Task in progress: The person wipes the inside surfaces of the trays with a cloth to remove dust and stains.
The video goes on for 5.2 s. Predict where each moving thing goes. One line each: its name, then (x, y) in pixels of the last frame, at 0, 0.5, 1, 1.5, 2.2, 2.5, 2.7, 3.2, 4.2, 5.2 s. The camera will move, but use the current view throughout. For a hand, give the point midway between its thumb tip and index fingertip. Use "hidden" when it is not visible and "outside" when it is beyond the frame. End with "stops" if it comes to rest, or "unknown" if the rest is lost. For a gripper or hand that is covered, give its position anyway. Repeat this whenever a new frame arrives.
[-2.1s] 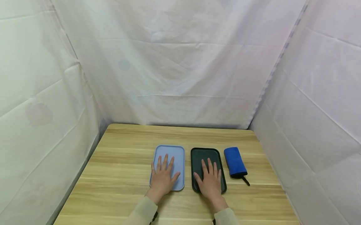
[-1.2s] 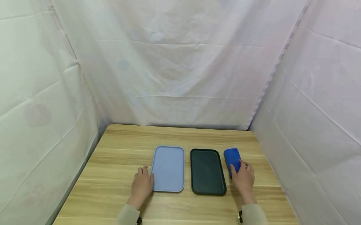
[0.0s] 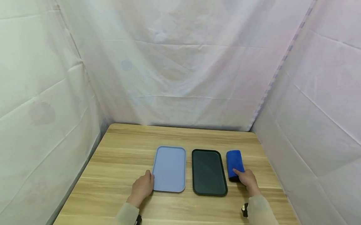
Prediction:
blue cloth with black trim: (235, 165) (235, 165) (238, 163) (229, 162) (205, 159) (197, 159) (192, 159) (184, 157) (178, 157) (168, 156)
right hand: (239, 173) (240, 170) (242, 167) (235, 162) (209, 158) (201, 157) (196, 157) (187, 155) (178, 156) (168, 155)

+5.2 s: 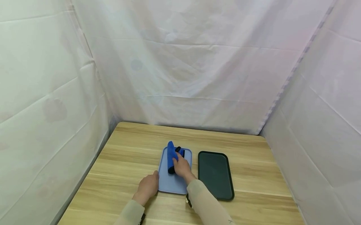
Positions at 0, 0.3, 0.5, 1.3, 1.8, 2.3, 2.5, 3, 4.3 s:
blue cloth with black trim: (174, 157) (171, 157) (169, 158) (167, 166) (166, 170) (164, 174) (165, 175) (166, 179) (180, 180)
right hand: (174, 156) (171, 156) (169, 157) (166, 165) (165, 171) (164, 176) (163, 178) (166, 182) (183, 184)

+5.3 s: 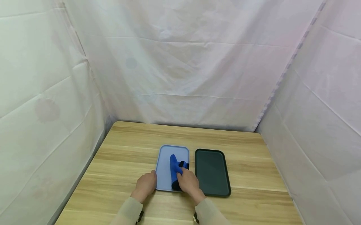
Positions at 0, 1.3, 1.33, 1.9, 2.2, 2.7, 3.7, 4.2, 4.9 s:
blue cloth with black trim: (178, 170) (180, 157) (180, 157) (179, 155) (178, 155) (173, 155) (165, 158) (164, 162) (163, 166)
right hand: (178, 172) (180, 158) (180, 157) (179, 156) (177, 156) (172, 156) (163, 160) (162, 164) (161, 169)

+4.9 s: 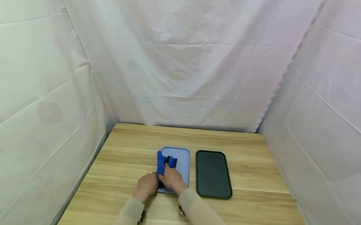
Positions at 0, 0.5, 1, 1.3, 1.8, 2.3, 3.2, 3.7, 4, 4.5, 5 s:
blue cloth with black trim: (164, 167) (163, 170) (163, 170) (164, 171) (168, 172) (174, 173) (178, 173) (179, 171) (180, 169) (180, 164) (181, 161)
right hand: (162, 170) (161, 173) (162, 174) (163, 174) (168, 176) (174, 177) (179, 176) (179, 174) (180, 171) (180, 167) (180, 163)

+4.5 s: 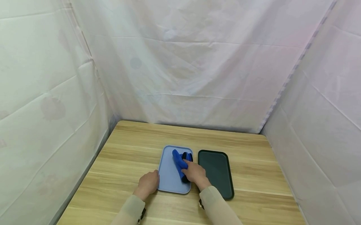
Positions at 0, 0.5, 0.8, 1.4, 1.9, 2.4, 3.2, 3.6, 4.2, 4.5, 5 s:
blue cloth with black trim: (182, 164) (183, 160) (183, 158) (182, 157) (180, 157) (175, 156) (172, 157) (170, 159) (168, 164) (168, 166) (168, 167)
right hand: (182, 167) (182, 162) (182, 160) (179, 158) (177, 157) (172, 157) (168, 157) (166, 160) (165, 166) (164, 167) (165, 169)

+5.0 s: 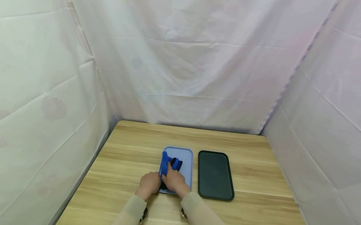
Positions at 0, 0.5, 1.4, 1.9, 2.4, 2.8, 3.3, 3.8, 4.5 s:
blue cloth with black trim: (168, 168) (168, 169) (173, 172) (177, 173) (180, 174) (182, 173) (182, 170) (183, 166) (183, 162)
right hand: (165, 170) (165, 171) (170, 174) (174, 175) (178, 176) (180, 175) (180, 172) (181, 169) (181, 163)

